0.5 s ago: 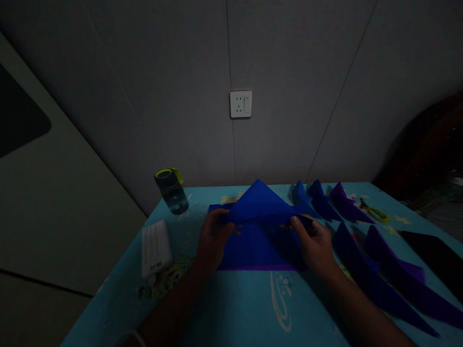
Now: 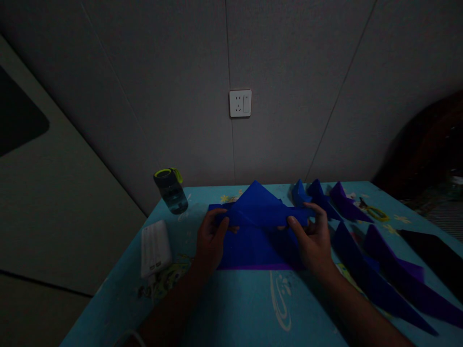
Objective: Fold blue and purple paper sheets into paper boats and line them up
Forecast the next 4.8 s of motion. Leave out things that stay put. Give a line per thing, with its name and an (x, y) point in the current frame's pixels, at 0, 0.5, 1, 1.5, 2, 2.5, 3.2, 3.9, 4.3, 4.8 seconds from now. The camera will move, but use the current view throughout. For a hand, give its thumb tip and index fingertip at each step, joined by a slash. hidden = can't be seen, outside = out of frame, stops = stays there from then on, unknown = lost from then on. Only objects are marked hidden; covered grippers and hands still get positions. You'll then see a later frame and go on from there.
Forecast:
folded blue paper boat: (258, 207) (259, 206) (259, 206) (260, 207) (263, 210) (255, 207) (250, 207) (254, 209) (255, 216) (262, 212)
left hand: (229, 218)/(226, 213) (234, 219)/(226, 206) (232, 220)/(226, 209) (228, 219)/(231, 229) (228, 221)/(235, 229) (225, 216)/(215, 203) (222, 216)/(221, 210) (230, 226)/(236, 214) (248, 237)/(250, 219) (256, 250)/(266, 229)
right hand: (289, 217)/(300, 206) (288, 219)/(302, 223) (289, 220)/(302, 223) (290, 218)/(303, 216) (295, 216)/(290, 212) (289, 215)/(296, 202) (280, 223)/(278, 206) (286, 225)/(285, 220) (267, 237)/(263, 228) (261, 235)/(267, 247)

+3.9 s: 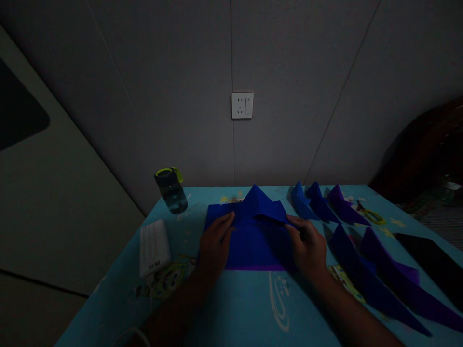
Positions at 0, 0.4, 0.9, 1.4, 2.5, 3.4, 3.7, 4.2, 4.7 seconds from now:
folded blue paper boat: (255, 210) (255, 217) (262, 213) (262, 215) (250, 223) (253, 228) (255, 224) (257, 229) (256, 229)
left hand: (231, 226)/(236, 214) (248, 237)/(250, 219) (256, 250)/(266, 230) (241, 227)/(242, 227) (241, 222)/(233, 214) (237, 226)/(246, 225) (246, 234)/(250, 222) (241, 229)/(233, 207) (243, 227)/(244, 227)
right hand: (285, 226)/(285, 221) (267, 238)/(264, 229) (261, 236)/(266, 248) (267, 230)/(271, 237) (271, 227)/(270, 214) (271, 232)/(266, 229) (274, 228)/(273, 232) (277, 225)/(276, 221) (276, 225)/(273, 225)

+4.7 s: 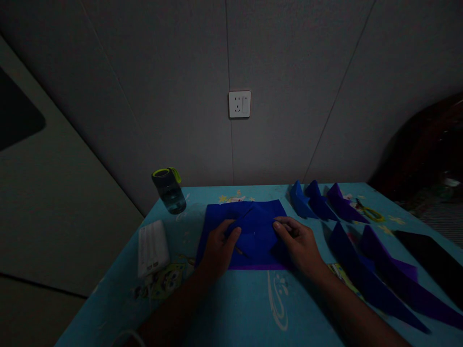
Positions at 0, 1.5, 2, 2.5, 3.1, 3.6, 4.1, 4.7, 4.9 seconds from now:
folded blue paper boat: (254, 228) (260, 221) (250, 223) (246, 228) (247, 231) (251, 226) (252, 227) stops
left hand: (241, 227)/(242, 227) (241, 236)/(244, 218) (237, 226)/(239, 222) (233, 221)/(236, 223) (238, 228)/(225, 221) (246, 237)/(248, 231) (247, 239)/(247, 233) (254, 247)/(249, 232) (251, 244)/(247, 219)
right hand: (274, 224)/(271, 224) (283, 219)/(280, 222) (266, 231)/(263, 225) (271, 240)/(254, 240) (261, 239)/(255, 227) (259, 241)/(251, 240) (254, 240)/(251, 233) (258, 239)/(262, 228) (262, 237)/(263, 220)

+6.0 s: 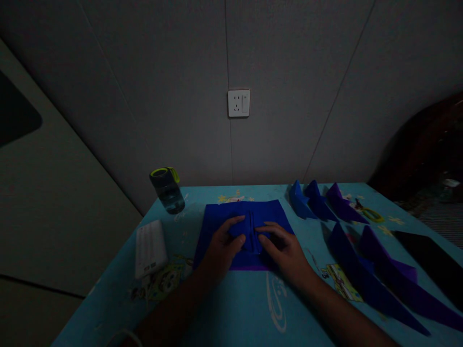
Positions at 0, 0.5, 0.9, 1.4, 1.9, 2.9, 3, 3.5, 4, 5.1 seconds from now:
folded blue paper boat: (251, 233) (253, 238) (254, 248) (257, 247) (254, 231) (248, 242) (247, 246) (242, 237) (233, 239) (260, 240)
left hand: (245, 236)/(243, 219) (251, 246)/(247, 245) (257, 257)/(256, 241) (248, 247)/(248, 232) (232, 229)/(226, 220) (240, 243)/(241, 236) (240, 244)/(243, 239) (251, 240)/(256, 233) (239, 229)/(247, 229) (263, 252)/(265, 269)
right hand: (261, 236)/(255, 233) (259, 243)/(256, 223) (256, 245)/(252, 238) (269, 234)/(269, 234) (284, 222)/(285, 221) (256, 250)/(253, 248) (254, 249)/(259, 241) (249, 248)/(253, 258) (238, 258)/(237, 282) (267, 228)/(265, 232)

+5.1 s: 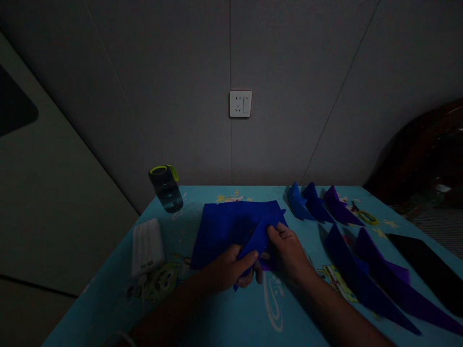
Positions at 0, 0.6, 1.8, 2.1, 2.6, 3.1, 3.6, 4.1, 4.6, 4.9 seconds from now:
folded blue paper boat: (259, 240) (258, 235) (261, 232) (258, 228) (260, 233) (250, 235) (256, 241) (254, 238) (241, 230) (243, 229)
left hand: (261, 252)/(263, 269) (258, 244)/(263, 274) (258, 242)/(266, 251) (248, 231)/(254, 236) (254, 245)/(249, 221) (255, 242)/(254, 230) (255, 246)/(251, 229) (252, 237)/(251, 226) (239, 227)/(240, 224) (243, 228)/(240, 219)
right hand: (267, 228)/(264, 232) (258, 234)/(258, 244) (266, 225)/(262, 242) (266, 228)/(261, 240) (265, 229)/(263, 244) (259, 235)/(251, 233) (261, 237)/(252, 232) (260, 233)/(254, 224) (244, 262)/(239, 250) (244, 262)/(243, 252)

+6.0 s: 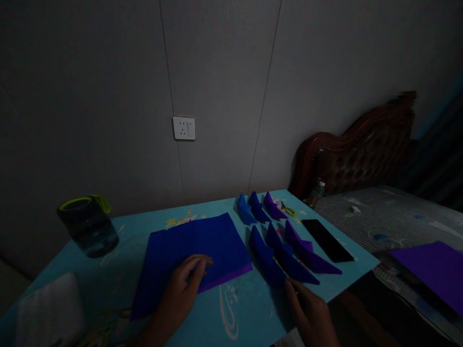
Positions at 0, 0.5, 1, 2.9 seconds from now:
flat blue paper sheet: (195, 249) (195, 249) (195, 249) (185, 223)
left hand: (206, 259)/(212, 264) (207, 261)/(213, 267) (200, 263)/(206, 254) unknown

